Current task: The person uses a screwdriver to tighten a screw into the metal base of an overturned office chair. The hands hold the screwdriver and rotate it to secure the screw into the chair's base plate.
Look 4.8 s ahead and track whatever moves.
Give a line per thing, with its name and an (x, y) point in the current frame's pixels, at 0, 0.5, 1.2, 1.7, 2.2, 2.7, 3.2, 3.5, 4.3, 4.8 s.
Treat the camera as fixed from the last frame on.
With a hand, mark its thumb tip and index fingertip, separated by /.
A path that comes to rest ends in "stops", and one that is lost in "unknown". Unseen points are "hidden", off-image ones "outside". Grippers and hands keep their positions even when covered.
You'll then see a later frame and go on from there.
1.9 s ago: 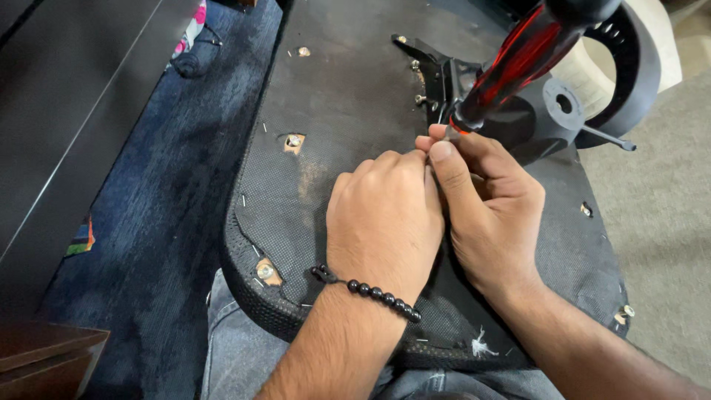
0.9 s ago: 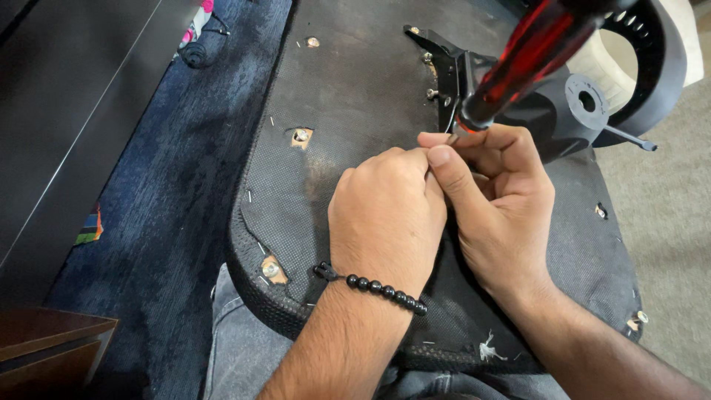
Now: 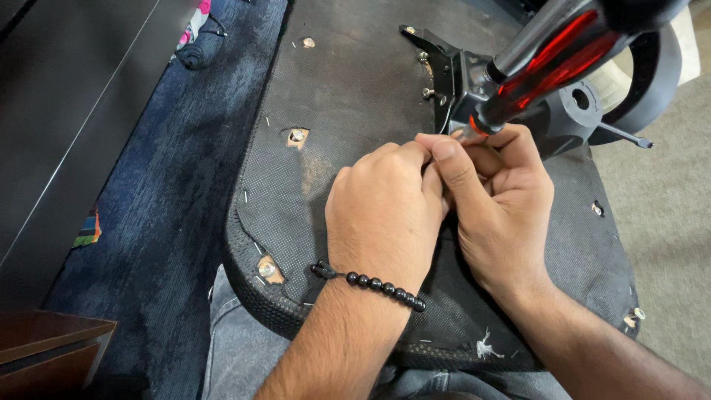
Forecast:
red and black screwdriver: (511, 99) (503, 85) (493, 87) (508, 94) (496, 100) (478, 91) (492, 89) (490, 90) (480, 60) (513, 97)
left hand: (444, 156)/(429, 165) (447, 155)/(429, 160) (439, 160)/(427, 162) (443, 158)/(433, 151) (441, 156)/(430, 149) (437, 154)/(430, 142) (434, 159)/(428, 159) (433, 157)/(429, 165) (450, 169)/(432, 172) (451, 159)/(434, 162)
right hand: (449, 149)/(458, 138) (455, 148)/(444, 125) (445, 157)/(444, 126) (456, 150)/(458, 138) (455, 141)/(445, 125) (450, 147)/(436, 124) (444, 143)/(446, 138) (447, 156)/(442, 131) (460, 150)/(449, 122) (456, 146)/(445, 146)

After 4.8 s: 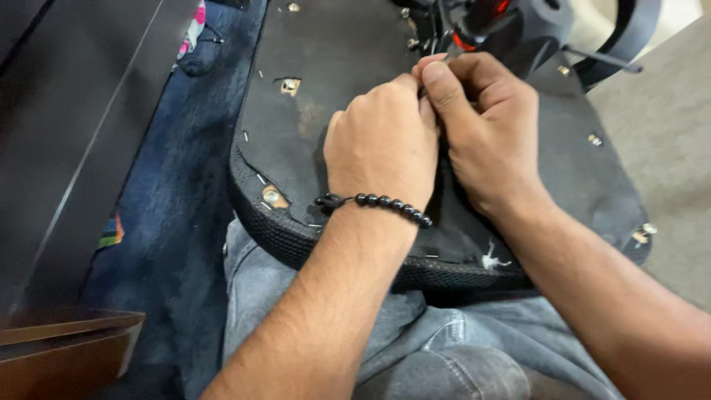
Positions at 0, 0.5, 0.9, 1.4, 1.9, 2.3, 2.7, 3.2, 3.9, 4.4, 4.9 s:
red and black screwdriver: (480, 19) (459, 57) (452, 60) (456, 66) (477, 53) (445, 49) (464, 54) (465, 23) (470, 48) (463, 57) (423, 86)
left hand: (430, 93)/(417, 103) (412, 104)/(410, 114) (408, 106)/(406, 114) (406, 103)/(405, 110) (409, 98)/(408, 99) (413, 91)/(411, 104) (415, 100)/(409, 114) (425, 89)/(413, 104) (414, 96)/(412, 115) (421, 103)/(409, 111) (416, 106)/(410, 105)
right hand: (433, 77)/(424, 82) (424, 81)/(417, 78) (430, 73)/(414, 74) (421, 81)/(428, 92) (430, 74)/(413, 69) (414, 82)/(415, 81) (417, 78)/(438, 84) (431, 78)/(426, 64) (419, 81)/(434, 86) (433, 79)/(425, 80) (437, 77)/(422, 90)

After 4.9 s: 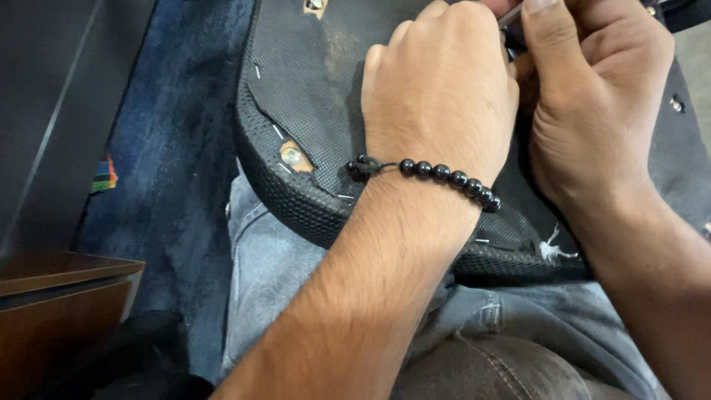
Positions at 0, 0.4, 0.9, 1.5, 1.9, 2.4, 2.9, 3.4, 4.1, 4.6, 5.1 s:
red and black screwdriver: (515, 12) outside outside outside outside outside outside outside outside outside outside
left hand: (493, 43)/(482, 42) (504, 24)/(488, 41) (509, 15)/(488, 31) (527, 18)/(499, 26) (522, 14)/(502, 15) (516, 16)/(485, 18) (519, 10)/(510, 2) (515, 20)/(497, 11) (515, 22)/(492, 20) (523, 22)/(493, 11) outside
right hand: outside/(511, 19) outside outside outside outside outside outside outside outside outside outside

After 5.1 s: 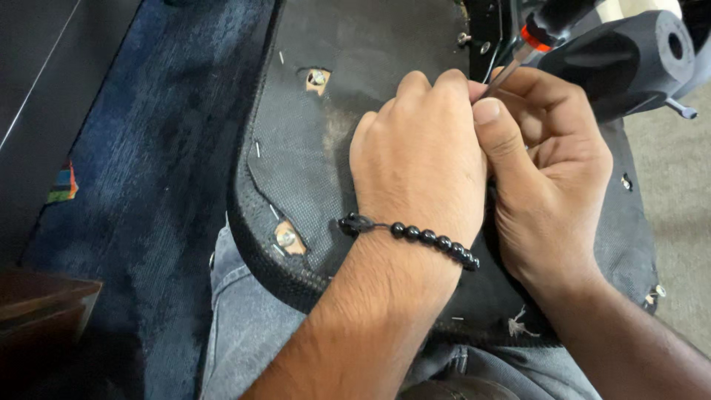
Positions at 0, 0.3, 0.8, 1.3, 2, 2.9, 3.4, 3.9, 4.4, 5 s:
red and black screwdriver: (555, 18) (569, 28) (600, 35) (593, 22) (583, 39) (581, 49) (581, 52) (575, 33) (587, 43) (597, 44)
left hand: (479, 105)/(469, 101) (473, 105)/(458, 112) (498, 115)/(469, 111) (506, 104)/(487, 111) (497, 111)/(471, 120) (490, 114)/(469, 121) (493, 119)/(464, 127) (492, 111)/(474, 125) (493, 117)/(463, 118) (490, 118)/(461, 115)
right hand: (490, 115)/(503, 83) (498, 98)/(502, 90) (514, 97)/(500, 95) (511, 101)/(525, 84) (521, 96)/(518, 71) (513, 96)/(530, 87) (507, 100)/(528, 93) (518, 90)/(497, 78) (524, 95)/(515, 87) (513, 91)/(517, 72)

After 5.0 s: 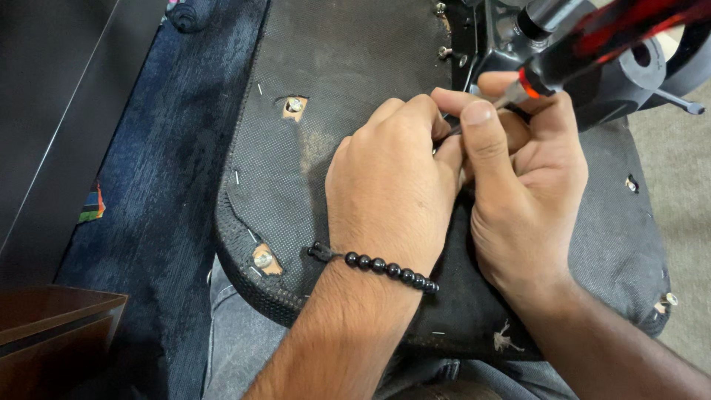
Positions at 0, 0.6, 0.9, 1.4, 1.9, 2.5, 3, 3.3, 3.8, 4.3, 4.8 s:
red and black screwdriver: (564, 61) (553, 46) (567, 60) (530, 50) (534, 61) (533, 41) (545, 45) (544, 57) (553, 53) (562, 57) (575, 43)
left hand: (466, 138)/(438, 135) (463, 134)/(442, 135) (465, 137)/(439, 135) (463, 129)/(443, 110) (464, 136)/(447, 140) (465, 136)/(445, 138) (465, 136)/(444, 134) (466, 134)/(447, 138) (463, 135)/(447, 138) (462, 134)/(444, 146) (472, 132)/(450, 146)
right hand: (482, 113)/(487, 91) (491, 108)/(475, 70) (475, 116)/(480, 95) (472, 118)/(455, 96) (468, 129)/(470, 108) (474, 119)/(483, 109) (485, 110)/(477, 95) (476, 118)/(489, 108) (480, 112)/(481, 108) (480, 119)/(465, 99) (488, 121)/(468, 93)

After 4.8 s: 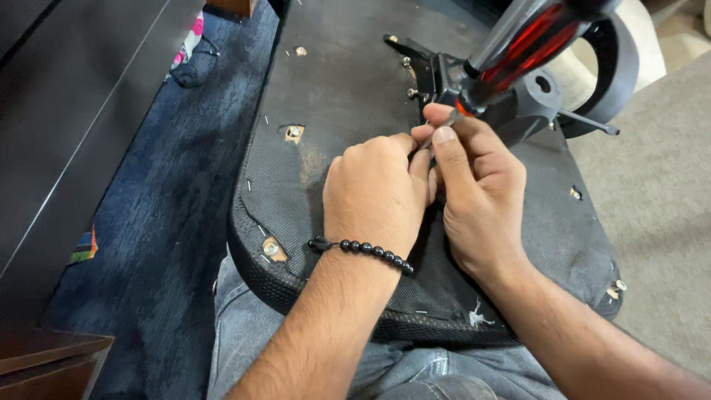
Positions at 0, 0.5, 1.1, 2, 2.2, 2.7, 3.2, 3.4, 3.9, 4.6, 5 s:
red and black screwdriver: (494, 80) (486, 82) (489, 83) (484, 110) (473, 109) (458, 114) (450, 100) (444, 100) (454, 90) (459, 85) (454, 84)
left hand: (434, 143)/(419, 156) (429, 151)/(418, 171) (430, 152)/(416, 167) (421, 149)/(418, 150) (419, 150)/(416, 148) (418, 153)/(411, 148) (416, 151)/(411, 148) (416, 147)/(413, 148) (427, 145)/(419, 151) (425, 147)/(415, 151) (423, 146)/(413, 149)
right hand: (443, 133)/(428, 115) (432, 138)/(433, 123) (435, 143)/(432, 121) (427, 144)/(430, 127) (426, 148)/(428, 131) (423, 145)/(421, 118) (422, 138)/(416, 123) (420, 142)/(415, 126) (428, 140)/(417, 128) (429, 134)/(416, 123) (430, 134)/(421, 122)

